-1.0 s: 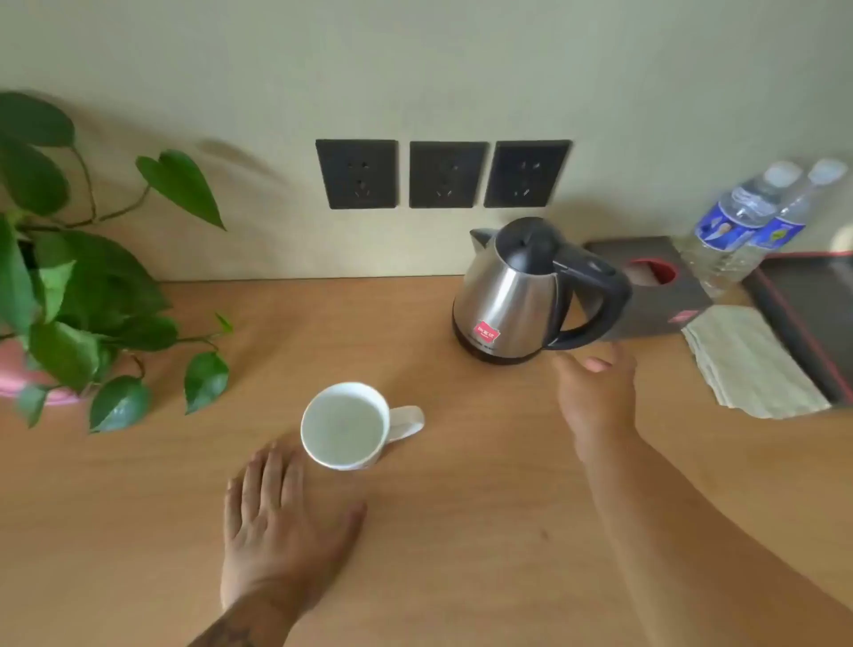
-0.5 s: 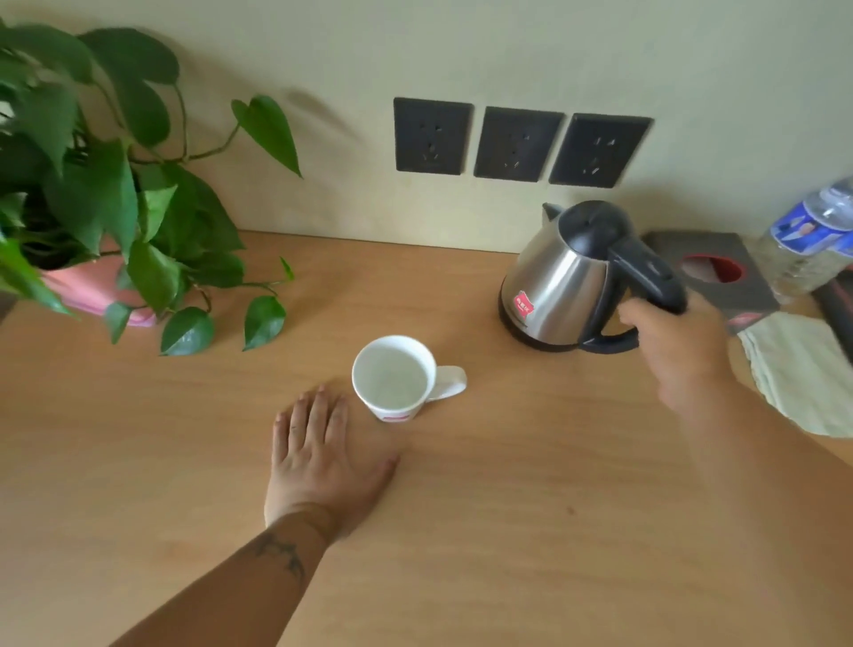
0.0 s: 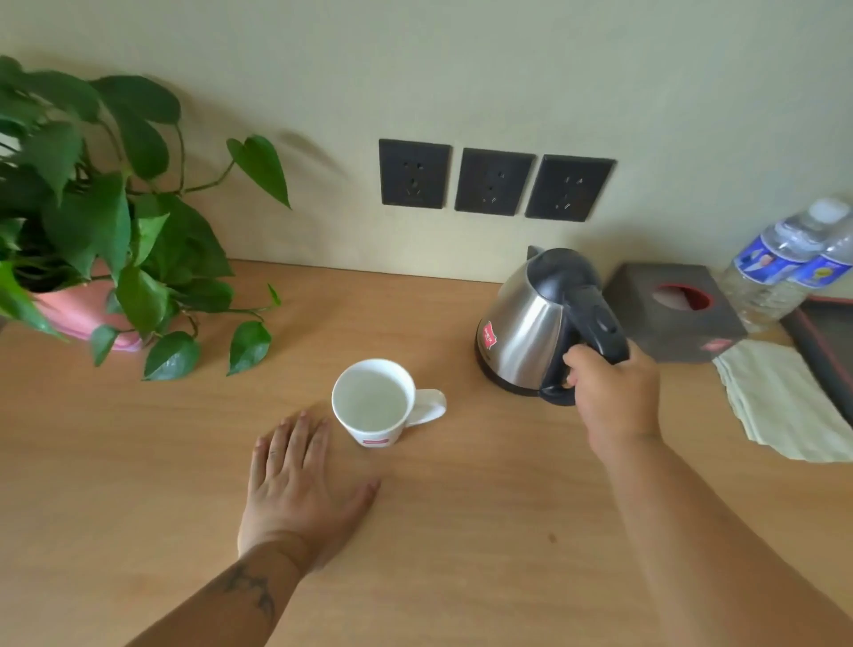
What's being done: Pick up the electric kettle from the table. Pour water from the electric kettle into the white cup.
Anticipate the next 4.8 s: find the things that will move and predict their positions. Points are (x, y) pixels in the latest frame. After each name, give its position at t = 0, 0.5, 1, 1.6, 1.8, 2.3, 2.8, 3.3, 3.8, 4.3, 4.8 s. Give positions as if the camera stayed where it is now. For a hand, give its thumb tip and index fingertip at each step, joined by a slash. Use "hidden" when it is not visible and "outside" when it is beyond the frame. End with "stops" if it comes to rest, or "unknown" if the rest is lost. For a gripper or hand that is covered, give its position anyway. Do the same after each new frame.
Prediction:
stainless steel electric kettle: (540, 324) (533, 371) (523, 459) (503, 459) (492, 463) (459, 456) (467, 456) (476, 469) (490, 466) stops
left hand: (374, 473)/(317, 413) (375, 473)/(317, 413) (373, 503)/(320, 417) (361, 495)/(322, 417) (354, 488)/(320, 416) (350, 483)/(323, 423) stops
right hand: (578, 363)/(578, 367) (604, 409)/(623, 425) (616, 489)/(660, 509) (592, 467)/(631, 491) (571, 464)/(596, 481) (530, 460)/(524, 469) (542, 457)/(531, 463) (547, 461)/(565, 477) (557, 459)/(571, 463) (552, 448)/(571, 451) (549, 449)/(563, 455)

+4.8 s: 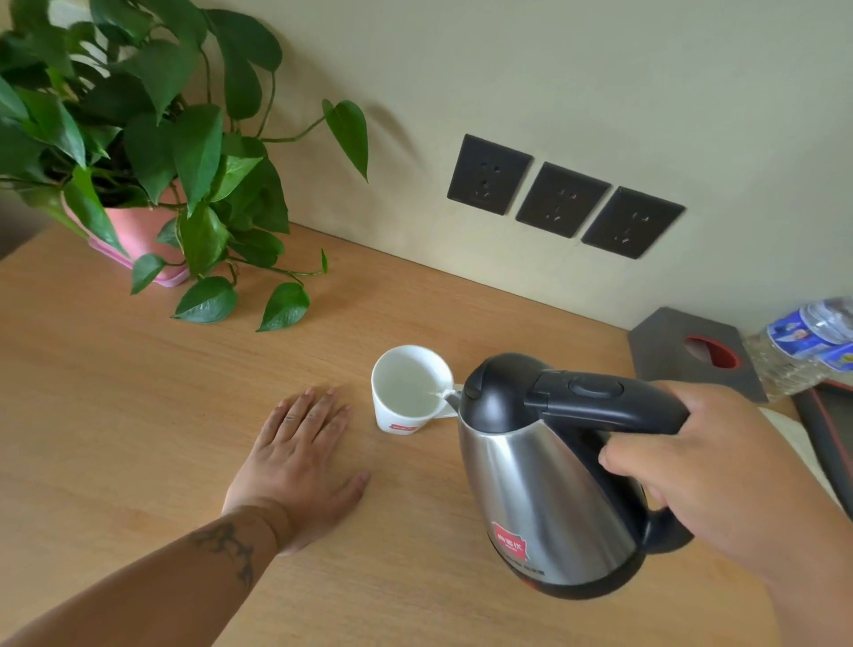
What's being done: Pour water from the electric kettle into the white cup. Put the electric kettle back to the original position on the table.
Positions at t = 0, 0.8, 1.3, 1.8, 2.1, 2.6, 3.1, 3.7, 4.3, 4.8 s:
stainless steel electric kettle: (546, 476) (553, 485) (564, 491) (557, 481) (555, 480) (555, 485) (545, 481) (539, 468) (588, 431) (571, 372)
right hand: (614, 469)/(640, 477) (608, 462)/(639, 471) (615, 459)/(643, 475) (607, 449)/(639, 461) (606, 443)/(634, 455) (608, 455)/(642, 468) (603, 464)/(650, 480) (623, 498)/(679, 529) (641, 482)/(657, 494) (604, 409)/(615, 404)

